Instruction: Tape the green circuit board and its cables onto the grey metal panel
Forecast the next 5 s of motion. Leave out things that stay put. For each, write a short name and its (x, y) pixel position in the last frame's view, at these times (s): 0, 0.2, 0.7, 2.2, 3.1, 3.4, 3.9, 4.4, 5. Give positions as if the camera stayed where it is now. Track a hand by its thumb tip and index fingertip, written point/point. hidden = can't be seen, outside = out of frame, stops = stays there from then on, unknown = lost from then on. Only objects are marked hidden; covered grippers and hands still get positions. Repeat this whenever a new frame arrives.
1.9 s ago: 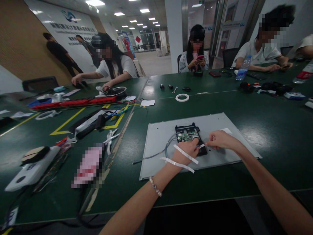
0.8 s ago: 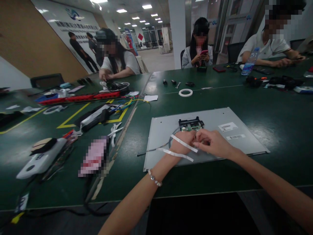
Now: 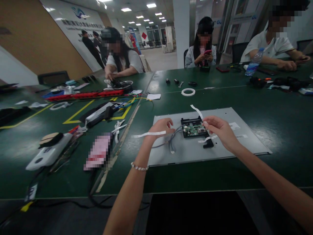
white tape strip: (199, 113) (191, 120) (177, 116) (175, 131) (175, 138) (175, 134) (174, 128) stops
white tape strip: (150, 134) (151, 135) (152, 135) (153, 137) (158, 138) (157, 140) (194, 112) (202, 120) (201, 120)
left hand: (174, 130)/(173, 127) (172, 137)/(171, 132) (170, 136)/(171, 132) (173, 128)/(175, 129) (171, 126)/(173, 126) (172, 123)/(173, 124) (167, 118)/(169, 118) (194, 118)/(196, 114) (197, 120)/(196, 118)
right hand: (204, 127)/(203, 121) (195, 131)/(193, 127) (185, 128)/(180, 128) (180, 138)/(178, 138) (182, 148)/(181, 144) (174, 141)/(174, 135) (206, 121)/(205, 120) (209, 124)/(207, 123) (206, 125)/(206, 124)

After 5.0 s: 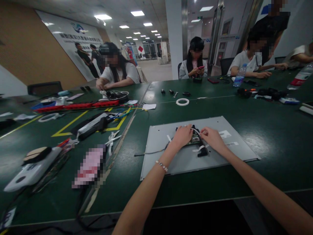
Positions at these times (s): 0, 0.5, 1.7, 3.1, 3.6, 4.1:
left hand: (192, 130)/(192, 128) (189, 131)/(191, 130) (189, 131)/(191, 130) (167, 130)/(169, 125) (167, 131)/(168, 125) (165, 130)/(167, 125)
right hand: (201, 134)/(201, 134) (201, 135)/(202, 134) (203, 136)/(204, 132) (207, 139)/(200, 137) (214, 156)/(208, 136) (222, 171)/(212, 145)

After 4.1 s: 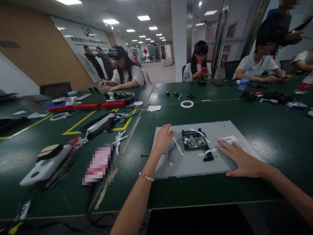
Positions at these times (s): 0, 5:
green circuit board with black bracket and cables: (195, 141) (276, 93)
right hand: (228, 173)/(218, 147) (292, 92)/(297, 88)

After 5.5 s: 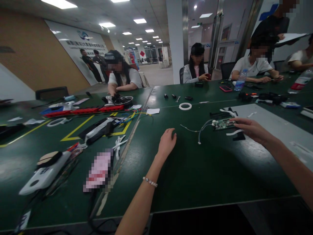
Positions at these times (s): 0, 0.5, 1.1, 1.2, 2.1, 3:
green circuit board with black bracket and cables: (223, 124) (195, 146) (191, 143) (190, 143) (185, 145) (185, 144)
white tape strip: (234, 133) (212, 149) (204, 142) (205, 143) (181, 135) (182, 134)
white tape strip: (228, 112) (191, 131) (187, 130) (186, 130) hidden hidden
left hand: (175, 134)/(176, 129) (184, 138)/(186, 135) (182, 138)/(184, 136) (182, 138)/(183, 136) (177, 128)/(185, 135) (177, 132)/(177, 140)
right hand: (235, 126)/(230, 121) (208, 143)/(199, 135) (208, 138)/(206, 132) (208, 138)/(206, 132) (186, 133)/(185, 131) (188, 135)/(186, 132)

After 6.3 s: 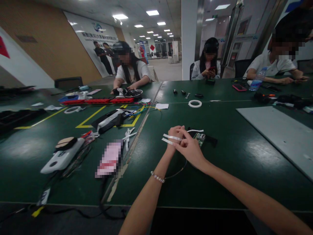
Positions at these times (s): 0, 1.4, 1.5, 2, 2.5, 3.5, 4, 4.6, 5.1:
grey metal panel: (286, 136) (295, 139) (295, 139) (294, 139) (283, 140) (223, 144) (213, 147) (209, 147) (206, 148)
green circuit board with black bracket and cables: (199, 138) (199, 138) (199, 138) (199, 138) (199, 133) (207, 133) (206, 141) (203, 140) (203, 140)
white tape strip: (173, 137) (185, 147) (186, 148) (189, 151) (185, 145) (189, 150) (187, 152) (183, 148) (183, 147)
white tape strip: (170, 142) (182, 150) (183, 150) (186, 152) (183, 148) (188, 152) (184, 152) (181, 149) (182, 148)
white tape strip: (195, 131) (198, 129) (198, 129) (193, 130) (196, 126) (205, 123) (208, 132) stops
left hand: (184, 127)/(184, 134) (200, 147)/(193, 129) (201, 149)/(193, 129) (201, 150)/(192, 130) (200, 143)/(191, 125) (204, 146)/(201, 123) (201, 154)/(203, 131) (196, 150)/(198, 126) (196, 150)/(199, 129)
right hand: (175, 144)/(176, 131) (262, 136)/(263, 132) (262, 136)/(262, 132) (262, 138)/(261, 131) (256, 142)/(252, 134) (230, 172)/(217, 162) (242, 153)/(234, 146) (243, 143)/(241, 135) (240, 142)/(238, 134)

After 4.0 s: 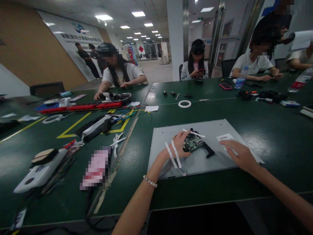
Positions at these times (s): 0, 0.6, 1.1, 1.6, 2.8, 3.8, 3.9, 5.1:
white tape strip: (176, 154) (172, 151) (173, 150) (173, 151) (174, 151) (176, 148) (179, 149) (182, 151)
white tape strip: (171, 155) (167, 153) (167, 152) (168, 152) (168, 153) (172, 152) (176, 154) (180, 157)
white tape strip: (195, 133) (195, 133) (196, 133) (196, 133) (197, 121) (197, 138) (198, 138) (200, 138)
left hand: (190, 155)/(191, 132) (185, 152)/(186, 128) (185, 151)/(187, 130) (185, 151)/(187, 130) (188, 151)/(188, 132) (190, 137)/(189, 141) (192, 138)/(193, 140) (192, 136)/(193, 133)
right hand: (228, 150)/(220, 144) (229, 140)/(227, 132) (226, 139)/(225, 132) (209, 131)/(207, 130) (211, 127)/(209, 123) (204, 135)/(200, 133) (206, 136)/(202, 133) (209, 138)/(208, 142)

